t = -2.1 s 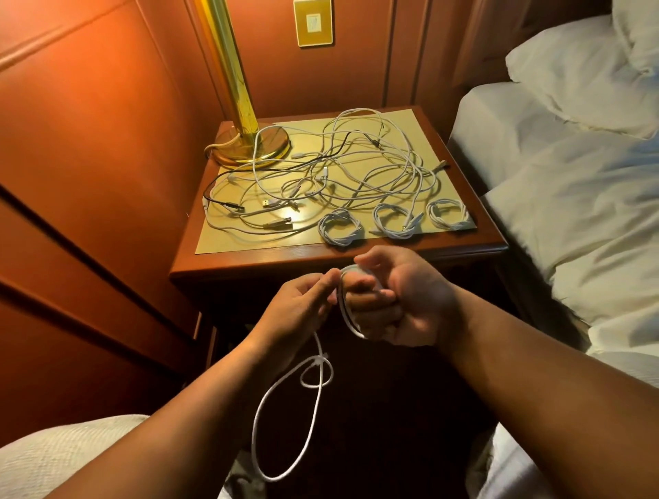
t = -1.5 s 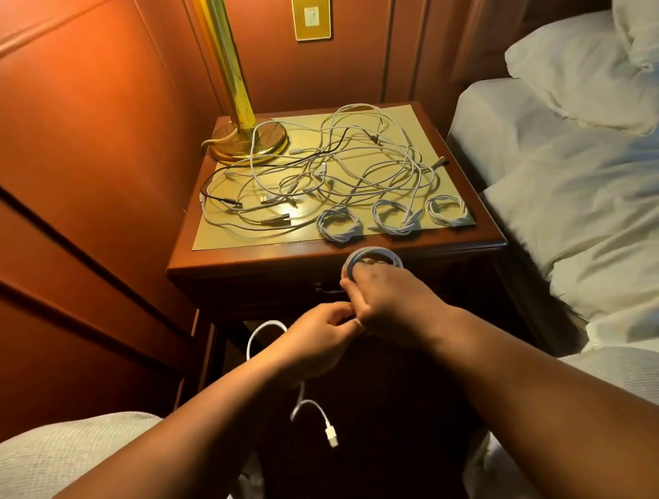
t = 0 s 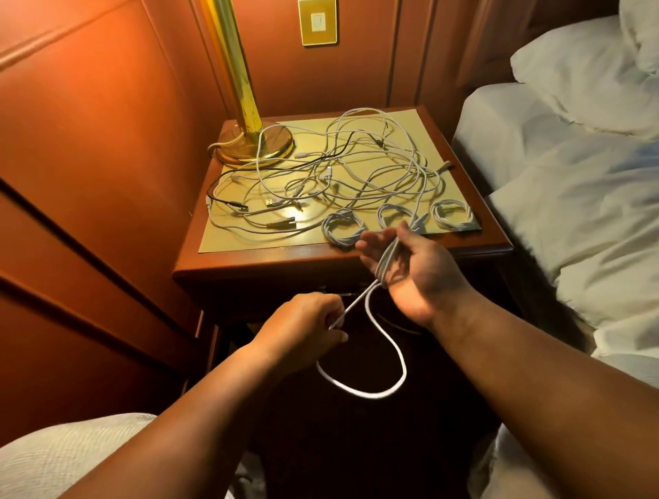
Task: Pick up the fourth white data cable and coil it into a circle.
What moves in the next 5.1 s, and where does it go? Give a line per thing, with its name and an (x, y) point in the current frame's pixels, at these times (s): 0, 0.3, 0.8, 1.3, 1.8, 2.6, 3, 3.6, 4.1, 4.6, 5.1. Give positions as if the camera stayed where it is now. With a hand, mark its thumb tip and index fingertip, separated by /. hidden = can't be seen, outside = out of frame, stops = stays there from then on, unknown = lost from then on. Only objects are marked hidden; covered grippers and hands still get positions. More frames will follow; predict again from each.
white data cable: (380, 276) (376, 264) (331, 300) (357, 327) (346, 299) (358, 280) (358, 281) (360, 254) (352, 313) (353, 309) (344, 289)
left hand: (348, 334)/(337, 325) (360, 310)/(364, 311) (354, 298)/(349, 292) (349, 272)/(350, 298) (326, 257)/(339, 277) (338, 269)/(348, 267) (340, 272)/(341, 266) (378, 320)/(385, 321) (359, 318)/(351, 289) (359, 297)/(333, 299) (340, 272)/(325, 298)
right hand: (400, 222)/(378, 230) (346, 285)/(349, 292) (339, 276)/(364, 316) (334, 262)/(353, 303) (349, 260)/(344, 279) (372, 245)/(362, 266) (372, 242)/(361, 264) (352, 257)/(346, 263) (334, 260)/(326, 310) (349, 274)/(346, 288) (355, 253)/(341, 258)

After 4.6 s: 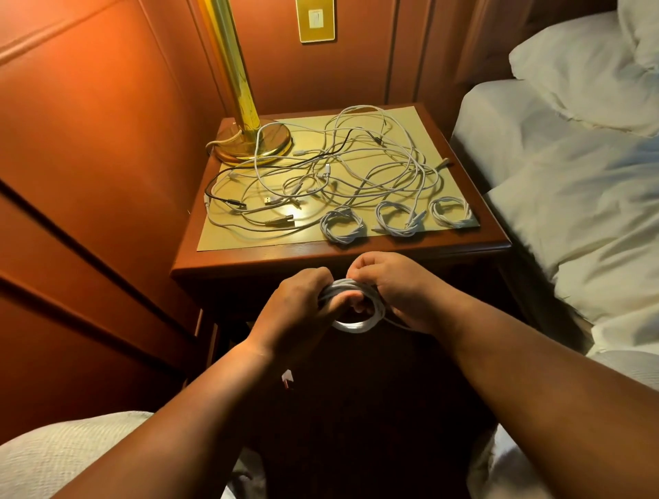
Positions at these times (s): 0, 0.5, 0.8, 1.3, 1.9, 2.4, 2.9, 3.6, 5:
white data cable: (352, 306) (342, 286) (346, 285) (345, 286) (351, 283) (338, 287) (339, 287) (345, 277) (348, 273)
left hand: (358, 294)/(332, 296) (339, 269)/(324, 296) (339, 269)/(325, 295) (346, 268)/(350, 272) (350, 274)/(356, 272) (336, 275)/(335, 278) (337, 280)/(329, 283) (332, 270)/(325, 269) (346, 272)/(332, 253)
right hand: (347, 271)/(345, 285) (354, 250)/(340, 255) (351, 248)/(344, 252) (351, 250)/(342, 256) (358, 244)/(344, 257) (338, 256)/(326, 273) (338, 257)/(333, 273) (348, 248)/(334, 250) (358, 236)/(343, 241)

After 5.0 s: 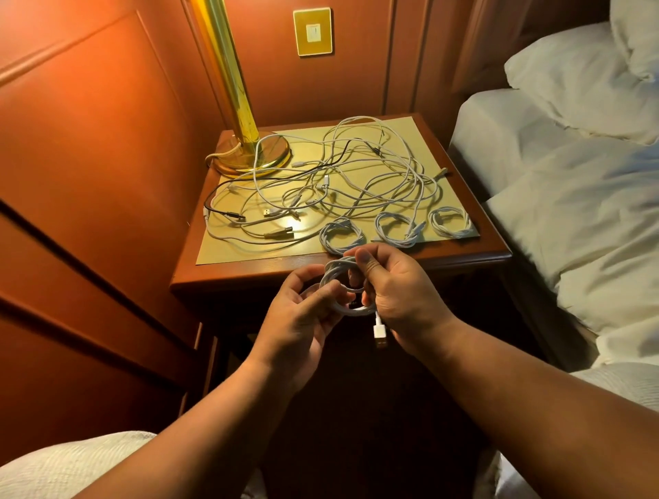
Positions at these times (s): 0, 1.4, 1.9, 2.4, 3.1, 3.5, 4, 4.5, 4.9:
white data cable: (348, 287) (360, 278) (336, 291) (324, 293) (337, 301) (345, 344) hidden (434, 429) (324, 330)
left hand: (345, 287)/(331, 266) (345, 291)/(343, 286) (314, 289)/(325, 288) (319, 292)/(327, 276) (357, 317)/(345, 266) (367, 303)/(335, 259) (385, 351)/(353, 243) (418, 329)/(353, 239) (345, 308)/(315, 228)
right hand: (357, 249)/(342, 255) (380, 245)/(365, 243) (351, 269)/(341, 267) (349, 279)/(340, 269) (361, 282)/(334, 282) (352, 297)/(347, 271) (389, 270)/(366, 263) (387, 283)/(378, 254) (341, 245)/(334, 259)

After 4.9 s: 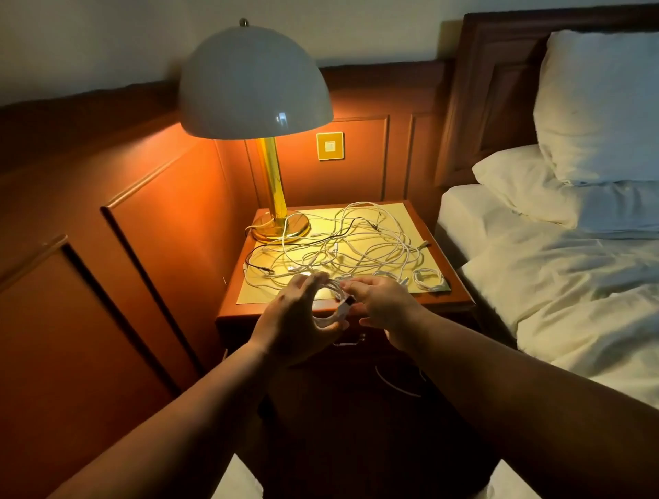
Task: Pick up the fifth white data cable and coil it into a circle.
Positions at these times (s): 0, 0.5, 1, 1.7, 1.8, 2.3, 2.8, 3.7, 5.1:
white data cable: (332, 303) (256, 295) (262, 292) (263, 294) (261, 292) (257, 297) stops
white data cable: (373, 250) (373, 250) (373, 250) (363, 249) (361, 239) (329, 192) (353, 188) (389, 215) (380, 154)
left hand: (345, 325)/(327, 273) (266, 310)/(260, 281) (269, 297)/(260, 272) (273, 300)/(259, 267) (277, 297)/(254, 261) (303, 223)/(301, 225) (373, 233)/(368, 228) (364, 187)/(365, 199) (344, 177)/(344, 177)
right hand: (343, 281)/(339, 291) (303, 281)/(303, 283) (304, 292)/(293, 283) (306, 260)/(301, 261) (310, 245)/(308, 249) (346, 182)/(343, 200) (364, 155)/(364, 180) (414, 183)/(423, 185) (381, 186)/(386, 192)

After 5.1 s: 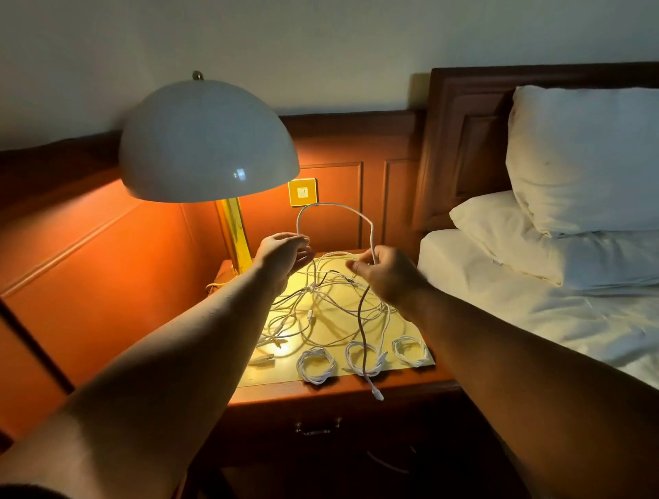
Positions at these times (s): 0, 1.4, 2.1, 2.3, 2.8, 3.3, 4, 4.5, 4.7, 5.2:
white data cable: (350, 210) (333, 252) (309, 414) outside outside (280, 493) (325, 407) (340, 416) (328, 464) (296, 444)
left hand: (308, 242)/(309, 241) (311, 296)/(314, 300) (310, 305)/(321, 321) (313, 325)/(314, 336) (287, 332)/(301, 358) (339, 420)/(335, 434) (306, 400)/(316, 411) (309, 448)/(313, 451) (310, 458)/(306, 457) (296, 406)/(309, 416)
right hand: (349, 258)/(355, 263) (360, 302)/(368, 313) (317, 405)/(309, 405) (315, 435)/(276, 444) (246, 379)/(280, 484) (310, 338)/(300, 336) (307, 374)/(268, 406) (326, 431)/(330, 445) (317, 436)/(322, 487) (298, 401)/(288, 435)

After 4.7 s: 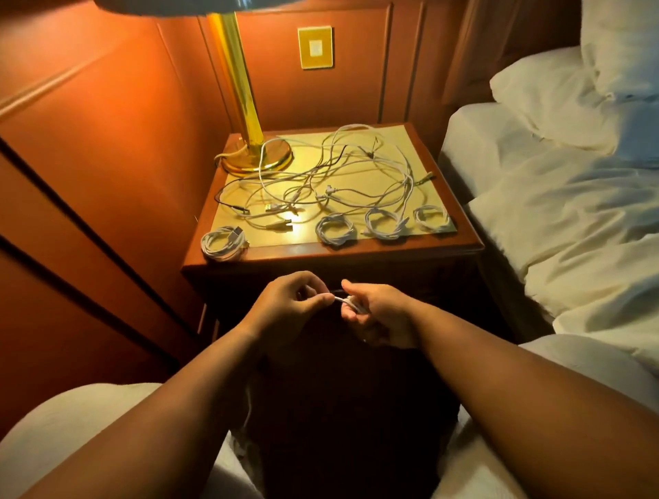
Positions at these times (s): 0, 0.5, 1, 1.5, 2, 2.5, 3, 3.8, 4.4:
white data cable: (350, 302) (320, 286) (338, 263) (340, 280) (344, 301) (334, 293) (350, 243) (337, 291) (352, 285)
left hand: (333, 298)/(330, 296) (319, 257)/(332, 267) (334, 284)/(345, 288) (340, 289)/(334, 283) (345, 268)/(344, 288) (325, 256)/(336, 272) (349, 292)/(357, 291) (334, 272)/(317, 281) (338, 273)/(336, 281)
right hand: (340, 282)/(345, 318) (321, 251)/(313, 276) (345, 213)/(313, 216) (330, 269)/(344, 301) (333, 264)/(354, 293) (327, 257)/(325, 278) (337, 247)/(329, 259) (334, 260)/(322, 273) (346, 248)/(344, 263)

